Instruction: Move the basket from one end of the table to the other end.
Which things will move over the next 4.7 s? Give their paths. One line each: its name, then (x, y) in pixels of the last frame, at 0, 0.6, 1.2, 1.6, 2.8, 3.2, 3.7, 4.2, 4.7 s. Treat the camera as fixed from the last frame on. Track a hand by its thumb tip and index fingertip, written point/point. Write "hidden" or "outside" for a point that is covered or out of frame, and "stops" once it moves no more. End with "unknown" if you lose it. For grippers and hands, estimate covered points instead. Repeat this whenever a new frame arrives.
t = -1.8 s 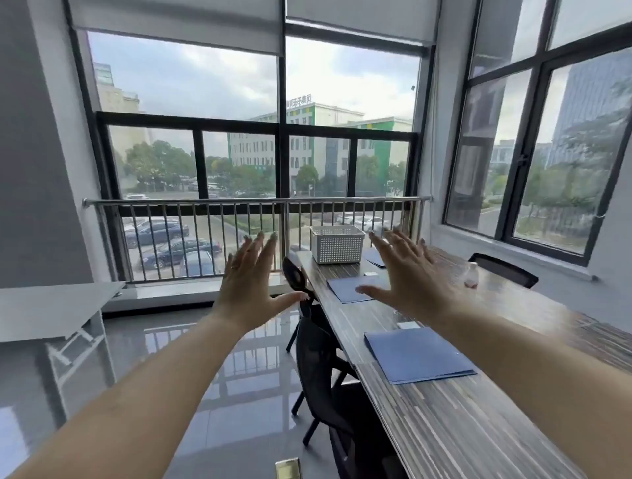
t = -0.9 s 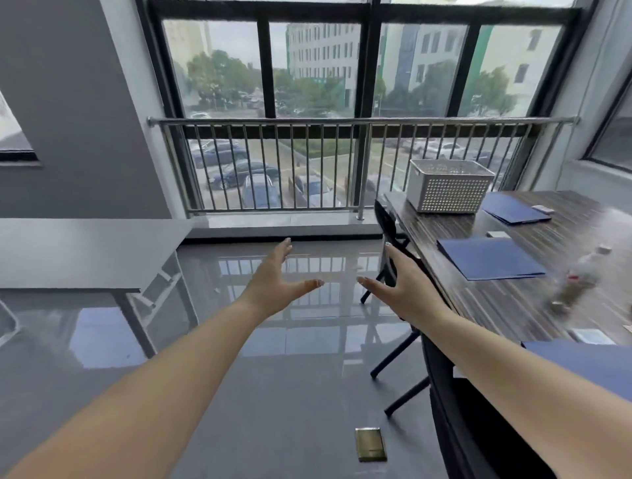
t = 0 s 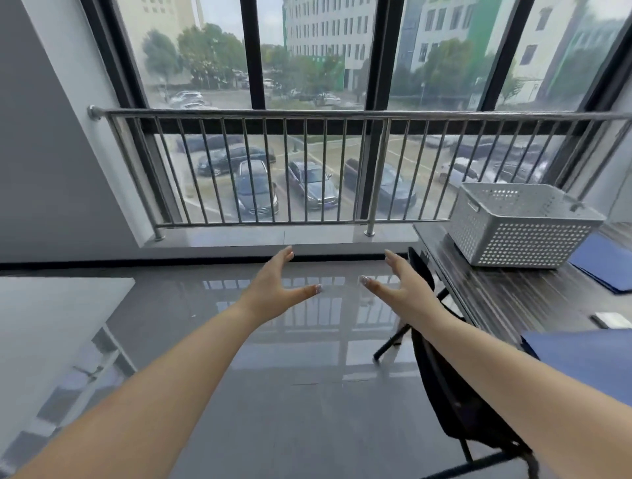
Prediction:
white perforated plastic basket: (521, 225) (521, 225) (521, 225) (521, 225) (513, 228) (517, 237) (457, 278) (366, 367) outside
left hand: (321, 286)/(293, 244) (339, 194)/(339, 178) (416, 173)/(410, 161) (460, 176)/(458, 166) (469, 186)/(485, 182) (470, 186)/(487, 184) (428, 213)/(432, 200) (388, 280)/(391, 281) (450, 452)/outside
right hand: (361, 277)/(386, 247) (357, 192)/(384, 189) (439, 182)/(466, 185) (486, 191)/(514, 198) (480, 220)/(503, 219) (458, 225)/(488, 220) (372, 256)/(400, 255) (285, 318)/(298, 336) outside

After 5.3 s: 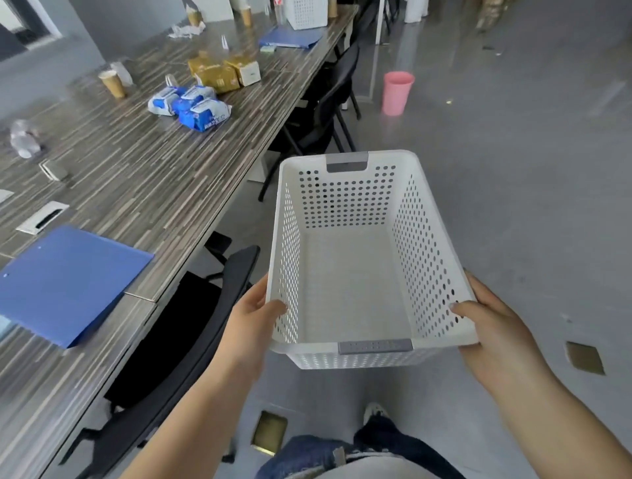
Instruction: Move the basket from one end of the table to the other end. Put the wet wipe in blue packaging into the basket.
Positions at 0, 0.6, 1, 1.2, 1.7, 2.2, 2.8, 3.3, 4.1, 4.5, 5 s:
white perforated plastic basket: (360, 260) (317, 145) (248, 111) (237, 110) (222, 113) (190, 124) (120, 133) (99, 135) (92, 146) stops
left hand: (281, 314)/(302, 273) (279, 181)/(282, 149) (237, 140)/(230, 112) (233, 133)/(223, 108) (237, 126)/(220, 103) (198, 133)/(176, 123) (107, 141)/(91, 130) (82, 143)/(67, 128) (179, 76)/(158, 69) (199, 104)/(175, 117) (195, 104)/(185, 118)
right hand: (452, 313)/(442, 266) (379, 151)/(367, 127) (301, 98)/(284, 79) (285, 92)/(267, 77) (264, 86)/(243, 78) (232, 92)/(212, 86) (167, 103)/(148, 95) (138, 96)/(126, 96) (207, 80)/(205, 86) (213, 96)/(215, 104) (209, 98)/(212, 104)

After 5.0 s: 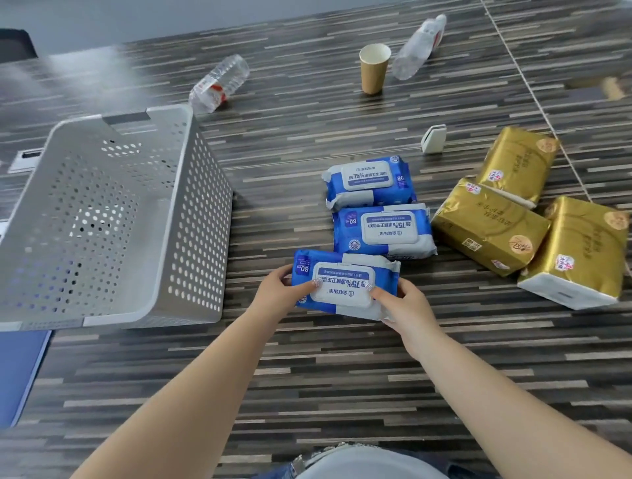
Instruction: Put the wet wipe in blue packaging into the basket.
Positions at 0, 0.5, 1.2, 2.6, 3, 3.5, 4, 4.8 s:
blue wet wipe pack: (345, 284) (311, 266) (259, 275) (284, 249) (261, 234) (67, 197) (120, 195) (168, 199)
left hand: (320, 282)/(300, 267) (286, 307)/(255, 270) (228, 276)/(230, 263) (181, 266)/(201, 268) (145, 258)/(170, 254) outside/(22, 219) (77, 183)/(97, 204) (144, 201)/(151, 208)
right hand: (367, 285)/(384, 275) (345, 267)/(346, 228) (321, 262)/(314, 252) (357, 249)/(329, 231) (338, 226)/(312, 217) (97, 164)/(99, 173) (122, 190)/(136, 184) (179, 200)/(181, 193)

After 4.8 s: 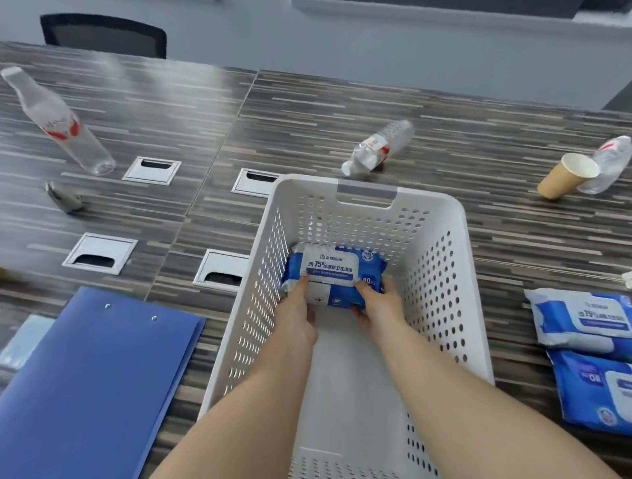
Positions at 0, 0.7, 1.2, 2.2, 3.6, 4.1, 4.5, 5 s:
blue wet wipe pack: (597, 390) (597, 390) (597, 390) (583, 383) (606, 399) outside outside outside
left hand: (312, 274)/(309, 279) (315, 276)/(315, 284) (388, 289)/(383, 292) outside/(577, 392) outside outside outside outside
right hand: (354, 283)/(362, 277) (349, 279)/(374, 275) (422, 292)/(435, 270) outside outside outside outside outside

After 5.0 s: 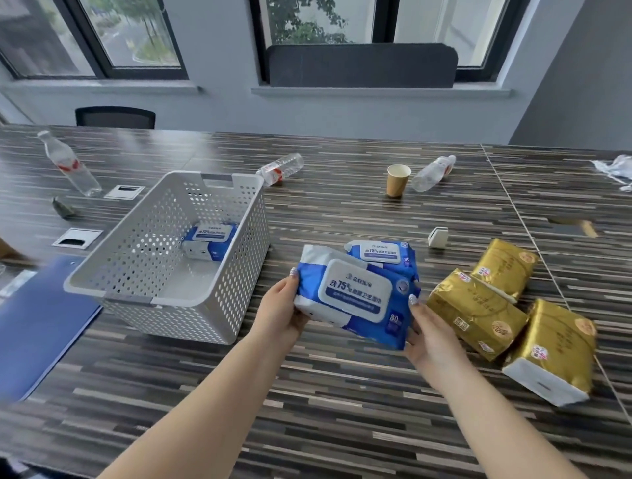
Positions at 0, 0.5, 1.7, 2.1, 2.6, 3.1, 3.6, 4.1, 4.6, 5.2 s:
blue wet wipe pack: (354, 295) (346, 276) (166, 218) (190, 258) (197, 266) stops
left hand: (298, 271)/(314, 276) (280, 269)/(295, 269) (135, 213)/(142, 226) (164, 253)/(175, 261) (174, 271)/(180, 269) (177, 266)/(173, 262) (149, 217)/(163, 218) (212, 199)/(221, 196) (300, 250)/(307, 252) (352, 250)/(351, 257)
right hand: (406, 300)/(398, 296) (402, 280)/(401, 276) (194, 220)/(216, 216) (209, 256)/(220, 256) (217, 273)/(225, 272) (219, 270)/(228, 272) (186, 218)/(187, 216) (277, 216)/(283, 211) (384, 261)/(393, 256) (407, 258)/(424, 262)

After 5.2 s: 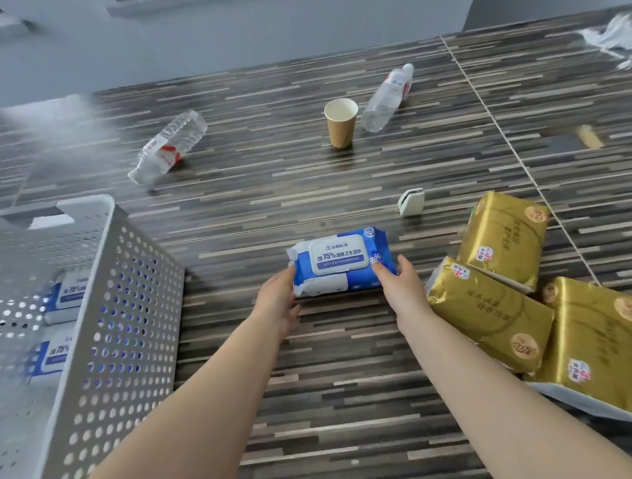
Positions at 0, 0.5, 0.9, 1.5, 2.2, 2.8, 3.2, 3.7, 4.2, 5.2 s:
blue wet wipe pack: (341, 262) (334, 270) (313, 303) (234, 398) (18, 478) outside outside (15, 434) (36, 434) (28, 440)
left hand: (298, 265)/(299, 269) (291, 270)/(303, 270) (236, 299)/(257, 303) (90, 401)/(124, 416) outside outside outside outside (4, 431)/(14, 411) outside
right hand: (376, 259)/(399, 251) (366, 280)/(384, 265) (376, 306)/(370, 298) (351, 382)/(340, 377) (125, 449)/(150, 394) outside (24, 418)/(42, 404) (65, 402)/(85, 403) (84, 400)/(109, 403) (34, 359)/(59, 356)

